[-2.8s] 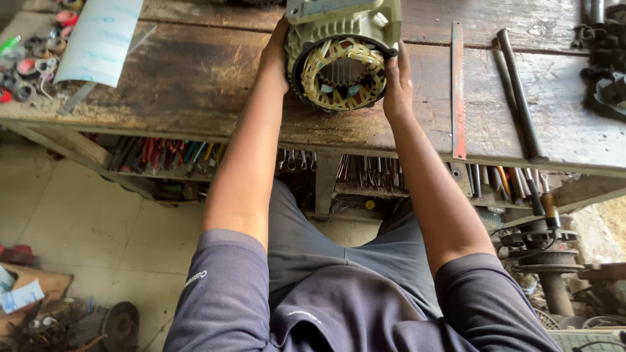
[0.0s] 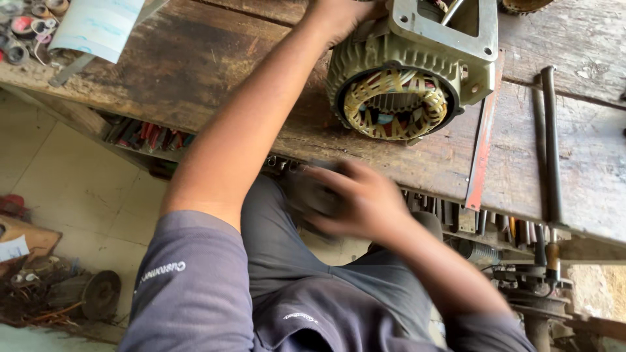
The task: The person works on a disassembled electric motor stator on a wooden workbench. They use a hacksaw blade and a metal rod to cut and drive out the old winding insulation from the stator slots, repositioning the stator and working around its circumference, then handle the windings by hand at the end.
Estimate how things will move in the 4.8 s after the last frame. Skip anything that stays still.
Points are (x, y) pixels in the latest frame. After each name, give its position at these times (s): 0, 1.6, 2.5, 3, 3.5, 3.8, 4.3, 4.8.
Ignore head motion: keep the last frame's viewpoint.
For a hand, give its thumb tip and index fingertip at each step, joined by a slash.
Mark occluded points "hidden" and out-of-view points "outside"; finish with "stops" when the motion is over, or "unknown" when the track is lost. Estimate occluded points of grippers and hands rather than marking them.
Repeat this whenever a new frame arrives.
green motor stator with windings: (406, 70) (397, 85) (369, 78) stops
orange hacksaw blade: (485, 132) (485, 132) (485, 132) (485, 132) (497, 121) (458, 161) (414, 206) (368, 235)
dark metal rod: (551, 145) (551, 145) (551, 145) (551, 145) (548, 144) (545, 176) (510, 251) (474, 271)
dark round motor end cover: (318, 194) (312, 102) (294, 91) stops
left hand: (387, 4)/outside (331, 24)/outside (308, 105)/(301, 67) (296, 151)/(289, 145) (474, 206)/(493, 185) (414, 238)/(426, 217) (378, 242)/(380, 234) (343, 258)/(337, 264)
right hand: (323, 219)/(323, 172) (457, 132)/(488, 106) (402, 47)/(422, 27) (535, 171)/(573, 165) (546, 156)/(559, 161) (535, 183)/(525, 191) (477, 264)/(485, 250) (461, 302)/(475, 264)

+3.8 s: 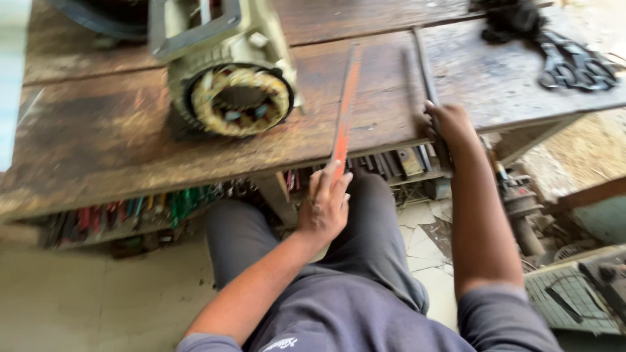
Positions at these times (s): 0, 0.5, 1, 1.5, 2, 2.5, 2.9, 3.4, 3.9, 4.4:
orange hacksaw blade: (345, 115) (331, 176) (299, 223) (227, 261) (229, 212) (247, 128) (247, 118) (242, 125) (247, 130) (246, 134)
dark metal rod: (431, 98) (419, 171) (399, 201) (350, 225) (316, 207) (299, 155) (292, 151) (283, 155) (302, 154) (309, 162)
left hand: (348, 197)/(347, 174) (324, 217)/(325, 209) (296, 244)/(296, 253) (232, 301)/(233, 311) (243, 225)/(250, 242) (259, 134)/(270, 151) (256, 123)/(266, 135) (254, 128)/(268, 145) (258, 132)/(271, 144) (258, 136)/(270, 148)
right hand: (428, 107)/(424, 117) (403, 194)/(404, 179) (402, 231)/(400, 194) (366, 258)/(358, 231) (322, 233)/(321, 191) (295, 169)/(295, 133) (289, 161)/(286, 126) (285, 163)/(275, 128) (304, 166)/(296, 134) (299, 166)/(293, 137)

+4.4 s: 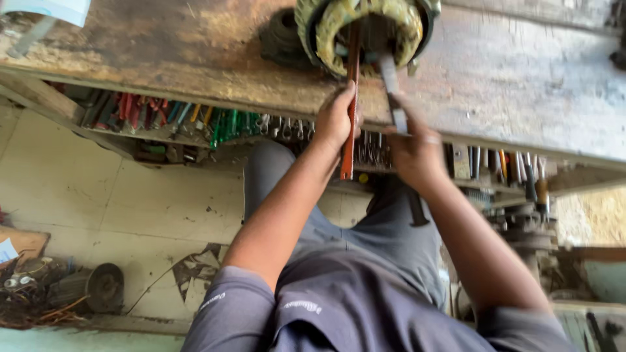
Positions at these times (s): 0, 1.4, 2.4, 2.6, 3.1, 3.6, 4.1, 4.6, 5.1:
orange hacksaw blade: (352, 76) (352, 91) (352, 91) (351, 88) (350, 91) (355, 94) (353, 118) (355, 114) (362, 96)
dark metal rod: (401, 129) (407, 147) (406, 133) (410, 127) (397, 134) (416, 131) (405, 141) (409, 142) (410, 130)
left hand: (351, 83)/(357, 100) (349, 101)/(356, 124) (350, 104)/(354, 125) (350, 102)/(354, 124) (347, 105)/(353, 122) (354, 102)/(360, 124) (350, 130)/(356, 148) (354, 128)/(361, 149) (359, 109)/(367, 124)
right hand: (387, 130)/(393, 97) (409, 181)/(419, 146) (408, 169)/(409, 141) (413, 164)/(413, 133) (411, 165)/(410, 133) (420, 159)/(423, 127) (412, 173)/(414, 142) (418, 170)/(418, 138) (411, 167)/(411, 136)

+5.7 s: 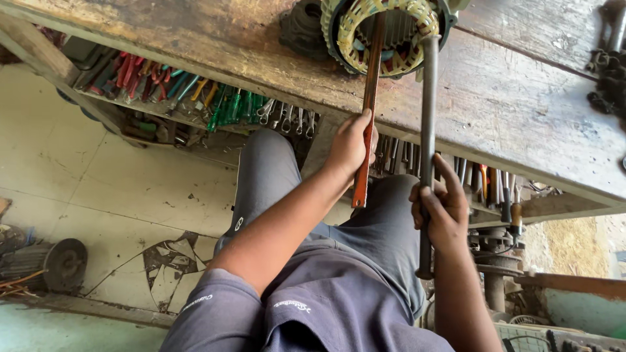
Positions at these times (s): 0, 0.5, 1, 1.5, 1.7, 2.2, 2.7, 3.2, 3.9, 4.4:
orange hacksaw blade: (370, 98) (374, 94) (375, 95) (375, 95) (375, 95) (376, 98) (376, 100) (378, 101) (382, 113) (379, 113)
dark metal rod: (427, 156) (417, 150) (417, 149) (418, 145) (416, 146) (419, 127) (416, 141) (425, 135) (423, 142) (433, 140)
left hand: (367, 112)/(371, 130) (372, 103)/(378, 121) (374, 104)/(380, 120) (374, 104)/(379, 120) (373, 104)/(378, 121) (374, 108)/(380, 123) (373, 110)/(379, 124) (377, 110)/(383, 125) (377, 127)/(386, 139) (377, 122)/(384, 140)
right hand: (426, 191)/(438, 157) (415, 184)/(427, 152) (414, 180)/(429, 148) (414, 177)/(429, 147) (413, 177)/(428, 146) (419, 164)/(431, 133) (417, 167)/(424, 137) (424, 166)/(430, 134) (428, 169)/(434, 138) (430, 170)/(439, 137)

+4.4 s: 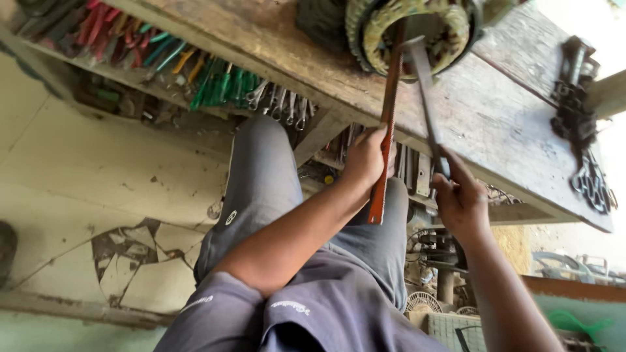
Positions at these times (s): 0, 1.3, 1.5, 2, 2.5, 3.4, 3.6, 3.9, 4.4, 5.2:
orange hacksaw blade: (387, 115) (391, 105) (391, 103) (393, 106) (389, 105) (391, 107) (395, 102) (388, 106) (392, 104) (395, 107)
dark metal rod: (436, 149) (424, 117) (425, 104) (438, 105) (433, 106) (428, 105) (432, 100) (431, 104) (437, 101) (439, 101)
left hand: (384, 124)/(389, 143) (384, 117)/(396, 127) (384, 114)/(395, 127) (386, 116)/(399, 121) (382, 117)/(394, 129) (387, 115)/(397, 127) (389, 112)/(400, 125) (382, 117)/(388, 131) (387, 115)/(399, 125) (391, 111)/(402, 125)
right hand: (431, 177)/(441, 146) (422, 131)/(436, 101) (422, 115)/(433, 83) (434, 115)/(445, 85) (427, 119)/(436, 89) (427, 115)/(433, 87) (428, 107)/(435, 78) (426, 108)/(434, 77) (431, 105)/(446, 77) (437, 105)/(441, 76)

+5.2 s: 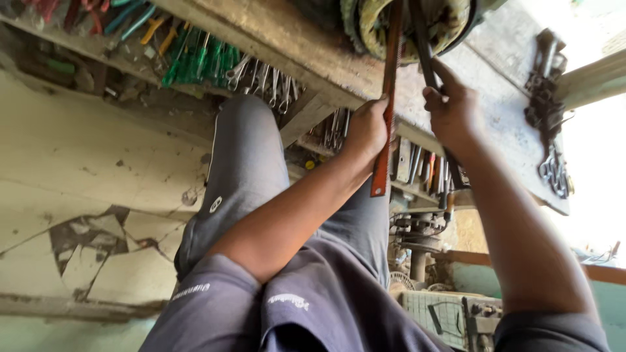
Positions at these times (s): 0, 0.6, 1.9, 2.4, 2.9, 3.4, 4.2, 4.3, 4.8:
green motor stator with windings: (411, 22) (411, 22) (411, 22) (411, 22) (411, 22) (411, 22) outside outside outside
orange hacksaw blade: (388, 90) (385, 95) (371, 102) (367, 135) (343, 167) (446, 60) (473, 45) stops
dark metal rod: (431, 86) (431, 97) (425, 130) (440, 189) (440, 171) (462, 77) (473, 59) stops
left hand: (384, 95)/(395, 109) (377, 107)/(389, 114) (362, 108)/(363, 129) (351, 154)/(355, 165) (300, 193)/(295, 199) (436, 82)/(436, 68) (363, 13)/outside (363, 24)/outside (358, 39)/outside
right hand: (430, 90)/(435, 60) (428, 112)/(435, 82) (416, 143)/(423, 113) (425, 210)/(437, 176) (430, 177)/(443, 150) (444, 83)/(461, 64) (345, 70)/(378, 24) (342, 67)/(375, 24) (348, 61)/(366, 36)

